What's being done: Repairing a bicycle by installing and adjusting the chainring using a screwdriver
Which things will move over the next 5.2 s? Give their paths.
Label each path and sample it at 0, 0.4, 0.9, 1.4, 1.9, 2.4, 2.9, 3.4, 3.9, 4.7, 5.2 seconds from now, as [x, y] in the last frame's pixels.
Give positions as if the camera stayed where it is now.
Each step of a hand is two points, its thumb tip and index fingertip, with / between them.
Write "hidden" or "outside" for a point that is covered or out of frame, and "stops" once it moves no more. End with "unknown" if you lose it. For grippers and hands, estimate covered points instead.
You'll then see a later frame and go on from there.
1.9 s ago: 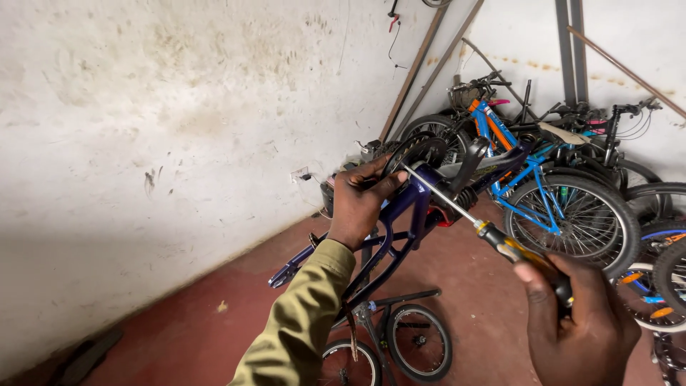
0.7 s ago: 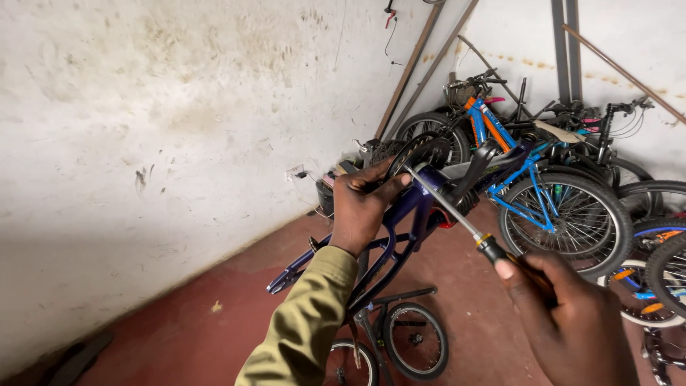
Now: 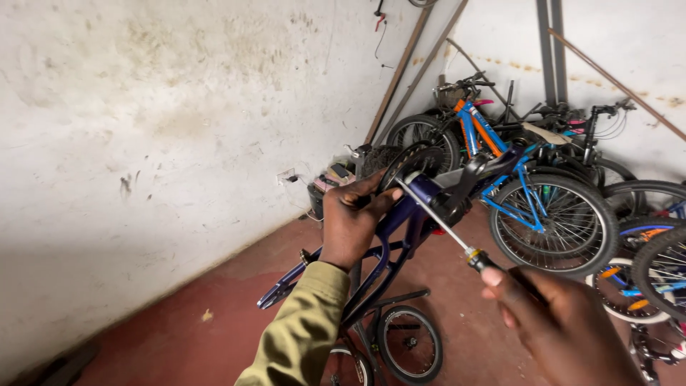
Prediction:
black and yellow screwdriver: [475, 257] [483, 250] [483, 254] [512, 326] [493, 209] [468, 216] [466, 227] [482, 248] [494, 245] [507, 222] [506, 234]
left hand: [402, 191]/[395, 168] [390, 181]/[398, 177] [388, 182]/[398, 184] [395, 178]/[396, 177] [387, 190]/[388, 190] [395, 158]/[398, 162] [383, 183]/[389, 176] [422, 170]/[410, 151] [418, 171]/[414, 152] stops
right hand: [496, 278]/[500, 301] [494, 279]/[509, 272] [511, 259]/[481, 288] [549, 353]/[538, 324] [481, 232]/[466, 208] [441, 243]/[441, 216] [431, 254]/[445, 252] [477, 274]/[471, 270] [497, 267]/[493, 254] [550, 258]/[549, 236] [538, 284]/[581, 254]

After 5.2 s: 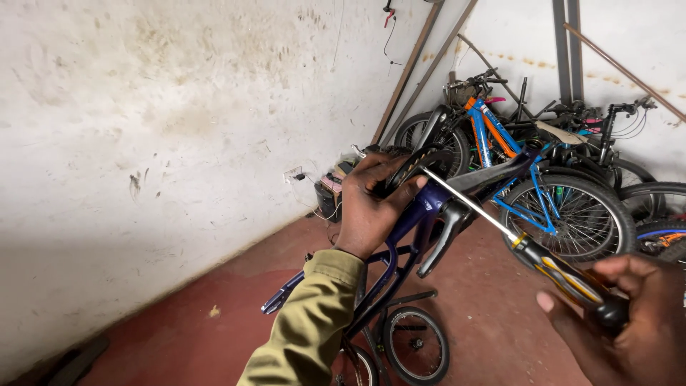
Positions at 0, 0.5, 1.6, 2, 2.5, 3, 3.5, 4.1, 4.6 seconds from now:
black and yellow screwdriver: [520, 243] [525, 232] [509, 247] [496, 256] [497, 269] [546, 274] [562, 286] [528, 285] [527, 286]
black chainring with crank arms: [417, 174] [423, 173] [420, 180] [416, 179] [431, 182] [444, 193] [446, 187] [436, 180] [440, 180]
left hand: [422, 179]/[417, 158] [424, 183]/[418, 158] [415, 181]/[404, 174] [408, 184]/[397, 172] [399, 187]/[403, 204] [418, 192]/[411, 179] [424, 196]/[415, 184] stops
right hand: [553, 297]/[601, 267] [622, 261]/[602, 318] [542, 306]/[596, 280] [528, 302]/[548, 278] [522, 307]/[510, 309] [570, 315]/[595, 286] [595, 334]/[622, 296] [562, 350]/[582, 322] [568, 342]/[588, 322]

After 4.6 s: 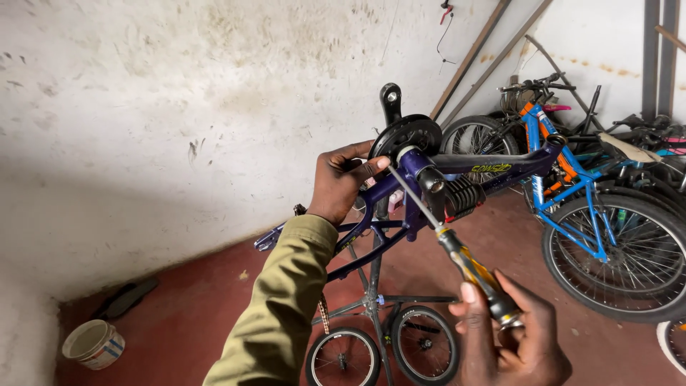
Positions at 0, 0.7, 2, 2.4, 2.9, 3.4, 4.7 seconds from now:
black and yellow screwdriver: [445, 234] [457, 223] [443, 218] [444, 213] [436, 226] [451, 221] [436, 219]
left hand: [386, 161]/[385, 148] [384, 162]/[382, 145] [384, 163]/[382, 153] [385, 162]/[382, 151] [378, 149]/[386, 164] [378, 155]/[380, 153] [377, 154]/[383, 157]
right hand: [468, 284]/[493, 272] [493, 269]/[505, 255] [476, 249]/[494, 270] [464, 267]/[498, 267] [445, 265]/[471, 259] [473, 245]/[491, 265] [464, 224]/[449, 254]

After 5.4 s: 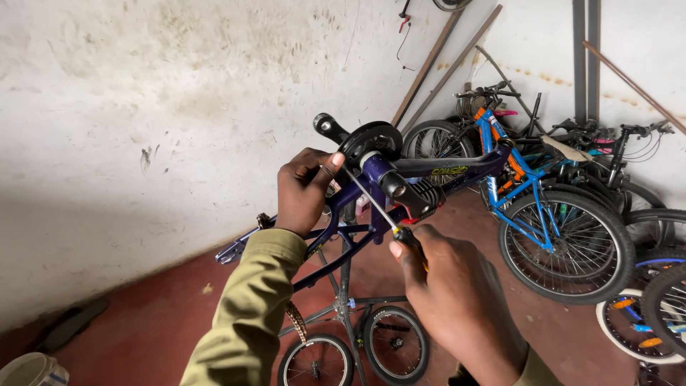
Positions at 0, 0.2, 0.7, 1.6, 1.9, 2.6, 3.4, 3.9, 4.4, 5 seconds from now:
black and yellow screwdriver: [399, 233] [393, 233] [400, 245] [456, 268] [435, 227] [441, 211] [436, 204] [437, 206] [435, 208] [417, 219]
left hand: [342, 156]/[343, 168] [341, 157]/[343, 176] [323, 134]/[332, 180] [327, 134]/[324, 136] [365, 138]/[370, 128] [365, 149]/[373, 144] [365, 152]/[372, 150] [347, 142]/[363, 137] [348, 142]/[363, 146] [347, 144]/[346, 172]
right hand: [398, 248]/[406, 252] [395, 240]/[394, 266] [413, 247]/[387, 271] [465, 277]/[432, 285] [452, 250]/[442, 227] [452, 233]/[450, 210] [454, 208]/[425, 222] [443, 223]/[451, 213] [456, 200]/[436, 231] [416, 234]/[430, 256]

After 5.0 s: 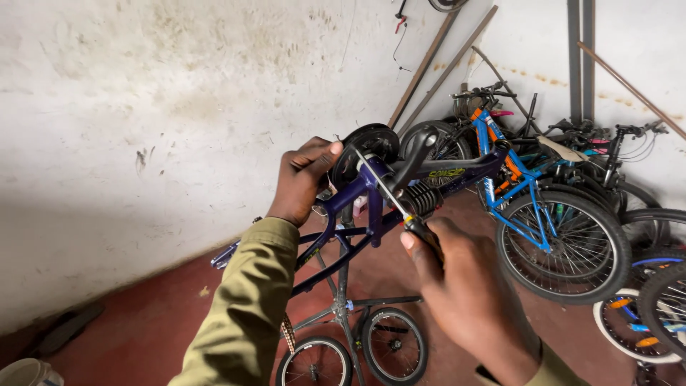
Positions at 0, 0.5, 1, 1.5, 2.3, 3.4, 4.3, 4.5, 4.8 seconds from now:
black and yellow screwdriver: [411, 221] [416, 220] [406, 220] [408, 215] [437, 256] [452, 329] [451, 328] [457, 303] [451, 183]
left hand: [339, 146]/[339, 174] [338, 147]/[351, 152] [340, 147]/[347, 165] [340, 147]/[347, 158] [343, 157]/[349, 143] [360, 302]/[357, 270] [415, 322]/[437, 328] [413, 295]/[426, 307] [366, 190]/[370, 208]
right hand: [409, 236]/[423, 259] [424, 228]/[421, 236] [416, 220]/[398, 249] [426, 219]/[398, 239] [449, 270]/[426, 266] [416, 364]/[419, 357] [413, 339]/[413, 331] [417, 317]/[413, 306] [412, 218]/[412, 208]

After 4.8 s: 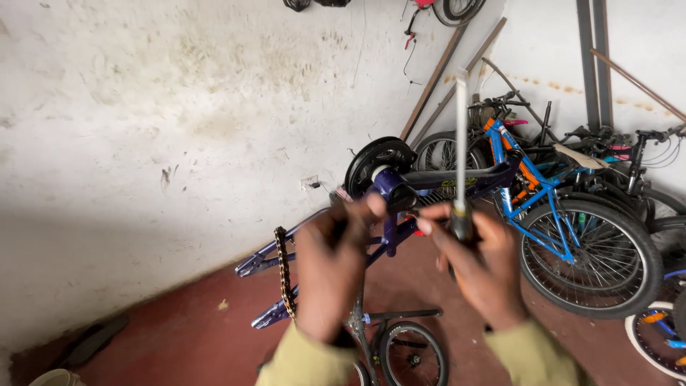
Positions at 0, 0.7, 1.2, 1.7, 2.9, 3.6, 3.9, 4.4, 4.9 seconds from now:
black and yellow screwdriver: [461, 193] [377, 151] [377, 142] [452, 161] [435, 231] [430, 236] [438, 227] stops
left hand: [381, 201]/[384, 218] [375, 182]/[367, 162] [369, 174]/[360, 157] [366, 173]/[357, 167] [363, 173]/[362, 169] [362, 173]/[361, 169] [364, 175]/[359, 158] stops
right hand: [424, 226]/[424, 217] [376, 171]/[373, 165] [374, 163]/[385, 153] [429, 179]/[421, 174] [443, 256]/[432, 238] [446, 283]/[462, 241] [459, 260]/[473, 238] [462, 282]/[481, 252] [455, 283]/[489, 262]

